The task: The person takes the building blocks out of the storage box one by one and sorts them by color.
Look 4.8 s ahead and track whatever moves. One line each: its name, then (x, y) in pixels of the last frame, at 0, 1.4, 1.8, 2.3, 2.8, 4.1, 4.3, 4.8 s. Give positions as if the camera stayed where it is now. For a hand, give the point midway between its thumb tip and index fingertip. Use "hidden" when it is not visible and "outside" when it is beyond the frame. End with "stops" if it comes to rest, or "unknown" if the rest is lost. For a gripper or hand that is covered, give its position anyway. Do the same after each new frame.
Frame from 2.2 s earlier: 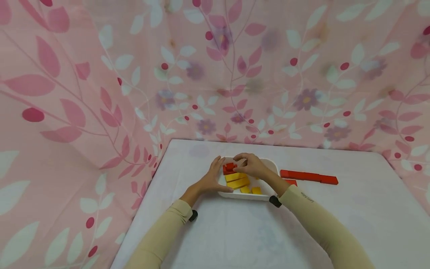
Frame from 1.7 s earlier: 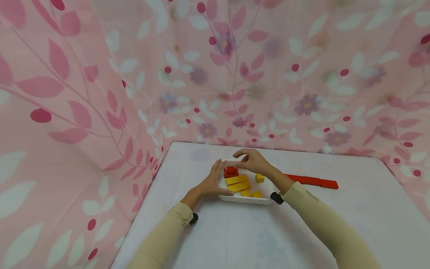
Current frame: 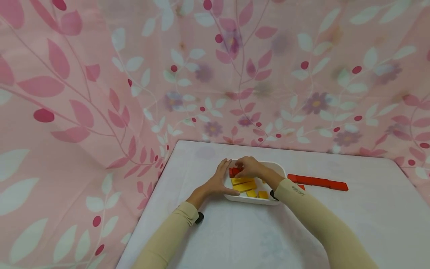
small red block: (236, 170) (233, 168) (236, 165) (236, 166) (240, 166) (284, 169) (293, 171) (307, 178)
right hand: (233, 172) (233, 170) (235, 168) (234, 169) (239, 168) (283, 171) (291, 173) (306, 181)

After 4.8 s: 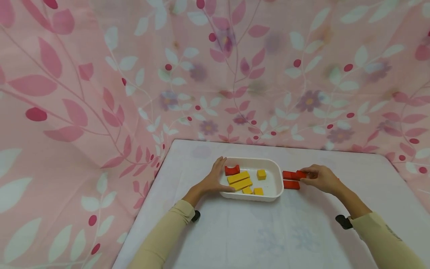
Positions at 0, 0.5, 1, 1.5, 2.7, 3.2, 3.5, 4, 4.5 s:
small red block: (301, 175) (305, 181) (305, 183) (304, 186) stops
right hand: (299, 178) (305, 182) (305, 186) (304, 188) (304, 186) (307, 177) (301, 173) (289, 168) (274, 169)

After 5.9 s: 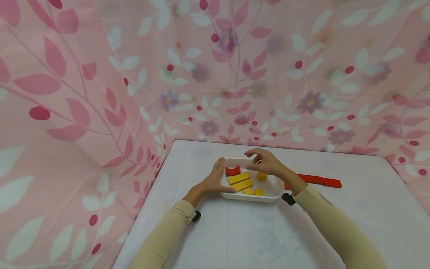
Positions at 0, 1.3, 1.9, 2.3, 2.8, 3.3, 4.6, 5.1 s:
red arch block: (233, 172) (233, 172) (232, 172) (232, 173) (233, 170) (237, 169) (265, 171) (283, 173)
right hand: (244, 163) (233, 171) (235, 175) (235, 175) (236, 172) (238, 169) (268, 172) (286, 175)

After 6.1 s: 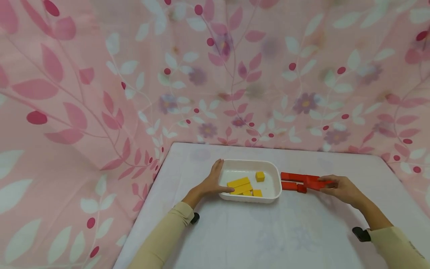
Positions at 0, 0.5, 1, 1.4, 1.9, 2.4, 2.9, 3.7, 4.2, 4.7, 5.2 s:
right hand: (319, 186) (321, 189) (318, 190) (321, 190) (317, 183) (297, 177) (280, 174) (259, 174) (252, 176) stops

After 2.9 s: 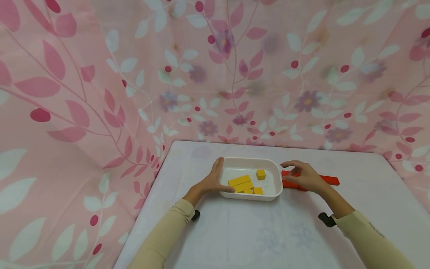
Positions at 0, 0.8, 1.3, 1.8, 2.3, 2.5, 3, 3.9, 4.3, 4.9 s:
yellow cube block: (261, 174) (261, 174) (261, 174) (258, 175) (256, 173) (255, 173) (253, 171) (267, 171) (277, 174) (289, 180)
right hand: (282, 173) (261, 172) (254, 174) (253, 177) (251, 176) (251, 175) (250, 173) (265, 174) (273, 177) (286, 181)

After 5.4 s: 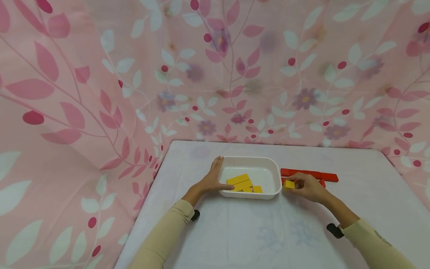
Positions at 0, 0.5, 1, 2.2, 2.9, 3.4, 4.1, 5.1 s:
yellow cube block: (290, 185) (289, 191) (289, 191) (288, 190) (289, 196) stops
right hand: (287, 187) (286, 193) (286, 192) (287, 192) (287, 199) (290, 197) (275, 179) (254, 190)

